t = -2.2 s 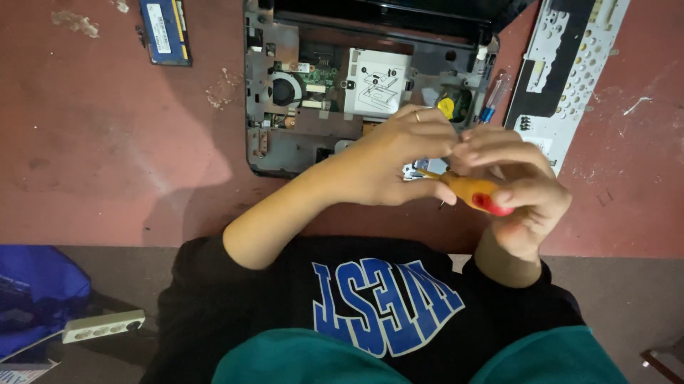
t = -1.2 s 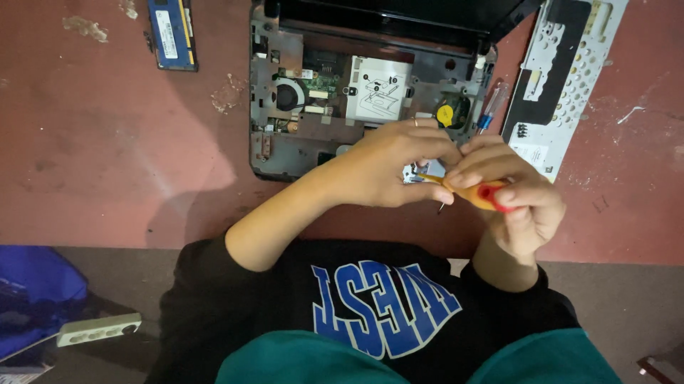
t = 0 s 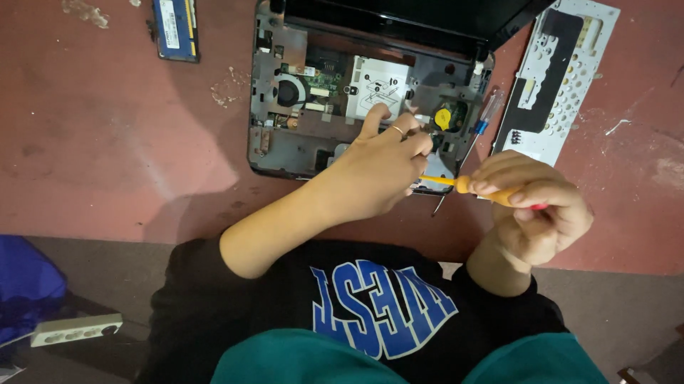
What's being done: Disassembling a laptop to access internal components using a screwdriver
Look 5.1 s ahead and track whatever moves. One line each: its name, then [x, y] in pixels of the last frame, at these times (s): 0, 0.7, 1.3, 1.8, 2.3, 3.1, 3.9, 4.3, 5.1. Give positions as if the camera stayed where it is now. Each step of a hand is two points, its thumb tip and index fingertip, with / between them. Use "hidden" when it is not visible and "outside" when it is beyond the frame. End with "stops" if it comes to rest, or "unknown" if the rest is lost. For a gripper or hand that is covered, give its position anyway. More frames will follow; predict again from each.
orange screwdriver with red cap: [483, 189] [533, 184] [539, 173] [481, 174] [474, 172] [485, 170] stops
silver metal bracket: [382, 165] [382, 165] [382, 165] [382, 165] [382, 165] [372, 169] [206, 123] [224, 44] [231, 29]
left hand: [402, 184]/[413, 168] [373, 171]/[392, 160] [293, 151]/[302, 153] [298, 149]/[302, 141] [308, 156]/[308, 143] [352, 182]/[343, 147] [148, 125]/[200, 71] [199, 4]/[208, 14] outside
right hand: [521, 203]/[513, 201] [588, 190]/[600, 183] [576, 157]/[590, 117] [481, 149]/[516, 114] [476, 150]/[494, 127] [403, 189]/[417, 167] [283, 223]/[310, 194] [355, 180]/[374, 156] [359, 191]/[368, 118]

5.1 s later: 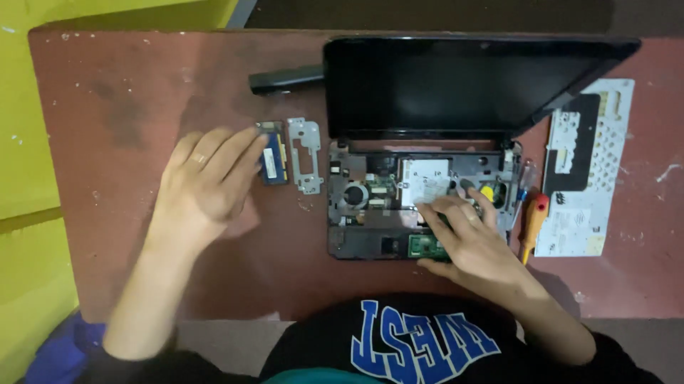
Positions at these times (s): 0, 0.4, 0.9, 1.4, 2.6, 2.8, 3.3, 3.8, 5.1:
orange screwdriver with red cap: [533, 226] [533, 226] [533, 226] [533, 226] [533, 226] [533, 226] [535, 228] [605, 227] [530, 237]
dark laptop top frame with green touchpad board: [423, 203] [440, 212] [627, 228] outside [676, 158] outside [674, 167] stops
left hand: [254, 158]/[265, 141] [261, 227]/[256, 209] [321, 221]/[327, 210] [329, 205]/[318, 191] [344, 204]/[340, 193] [343, 205]/[339, 194] [363, 220]/[368, 204] [476, 231]/[483, 189] [473, 229]/[478, 187]
right hand: [419, 261]/[419, 204] [438, 275]/[444, 221] [565, 289]/[617, 241] [631, 207]/outside [629, 184]/[671, 168] [636, 188]/outside [528, 229]/[543, 200] [609, 229]/outside [519, 242]/[563, 248]

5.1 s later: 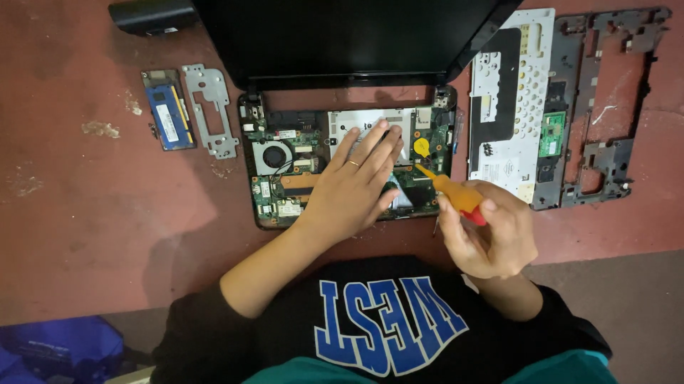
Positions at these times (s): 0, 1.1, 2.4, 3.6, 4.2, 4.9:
orange screwdriver with red cap: [453, 193] [461, 185] [464, 182] [461, 175] stops
left hand: [401, 189]/[402, 143] [399, 189]/[401, 143] [405, 186]/[411, 143] [454, 188]/[456, 173] [460, 196]/[457, 162] [461, 196]/[456, 149]
right hand: [442, 199]/[482, 202] [458, 198]/[462, 206] [492, 201]/[477, 187] [479, 193]/[485, 165] [478, 204]/[486, 171] [469, 192]/[491, 168]

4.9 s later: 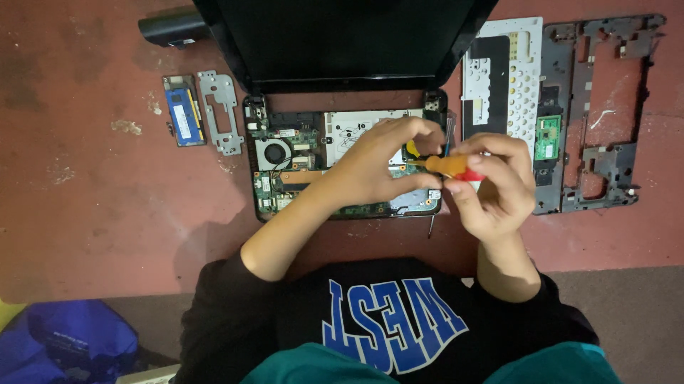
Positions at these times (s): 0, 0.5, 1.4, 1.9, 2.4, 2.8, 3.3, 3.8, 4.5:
orange screwdriver with red cap: [445, 165] [451, 163] [487, 150] [519, 149] [548, 143] [553, 139] [529, 134] [383, 168] [385, 142]
left hand: [442, 186]/[438, 143] [406, 167]/[408, 144] [399, 155]/[394, 154] [402, 155]/[398, 156] [414, 148]/[411, 141] [412, 160]/[415, 139] [299, 153]/[304, 155] [182, 170]/[181, 174] [228, 180]/[225, 164]
right hand: [449, 182]/[468, 158] [450, 172]/[475, 156] [517, 149]/[550, 145] [549, 155]/[591, 146] [569, 156]/[619, 143] [583, 142]/[619, 137] [559, 134]/[586, 125] [398, 172]/[422, 158] [378, 147]/[404, 133]

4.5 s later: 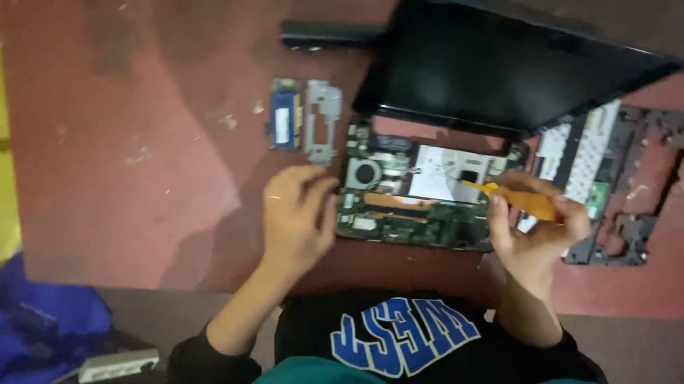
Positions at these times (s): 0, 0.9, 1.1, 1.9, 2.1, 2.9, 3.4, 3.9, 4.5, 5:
orange screwdriver with red cap: [515, 198] [561, 184] [557, 187] [552, 176] [544, 172] [585, 190] [597, 177] [596, 177] [595, 181] [586, 183]
left hand: [331, 196]/[333, 181] [482, 204]/[493, 175] [481, 204]/[494, 175] [482, 206]/[494, 177] [485, 210]/[495, 179] [553, 186]/[560, 176] [557, 179]/[571, 155] [543, 173]/[558, 162] [542, 179]/[556, 158] [546, 183]/[552, 166]
right hand: [496, 197]/[551, 200] [540, 177]/[588, 193] [538, 179]/[583, 194] [530, 165]/[568, 166] [523, 163]/[545, 161] [610, 181]/[583, 177] [602, 190]/[606, 159] [603, 184]/[605, 164] [591, 195]/[604, 159] [579, 191]/[595, 162]

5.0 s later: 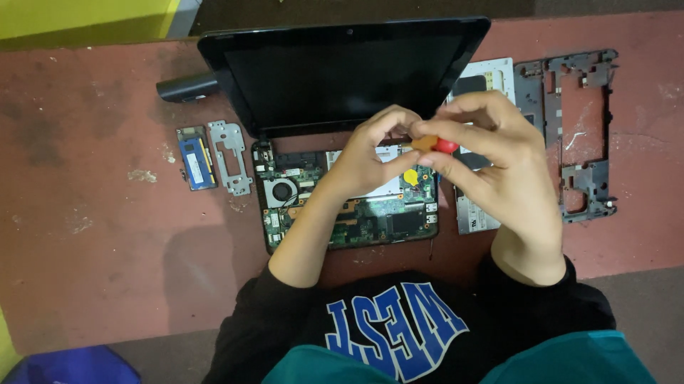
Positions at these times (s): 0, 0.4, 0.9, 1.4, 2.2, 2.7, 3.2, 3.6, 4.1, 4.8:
orange screwdriver with red cap: [426, 144] [430, 139] [425, 137] [435, 138] [445, 140] [436, 143] [495, 151] [403, 173] [396, 175] [404, 178]
left hand: [425, 153]/[422, 136] [417, 145]/[431, 129] [417, 145]/[434, 130] [417, 142]/[431, 127] [428, 155]/[432, 130] [399, 158]/[403, 144] [337, 170]/[329, 176] [181, 219]/[187, 214] [188, 217]/[190, 208] [230, 211]/[226, 198]
right hand: [426, 153]/[423, 123] [441, 143]/[425, 113] [442, 141]/[425, 115] [454, 142]/[432, 118] [430, 139]/[432, 122] [449, 150]/[447, 151] [501, 159]/[519, 150] [397, 161]/[403, 167] [390, 168]/[393, 164] [407, 171]/[436, 171]

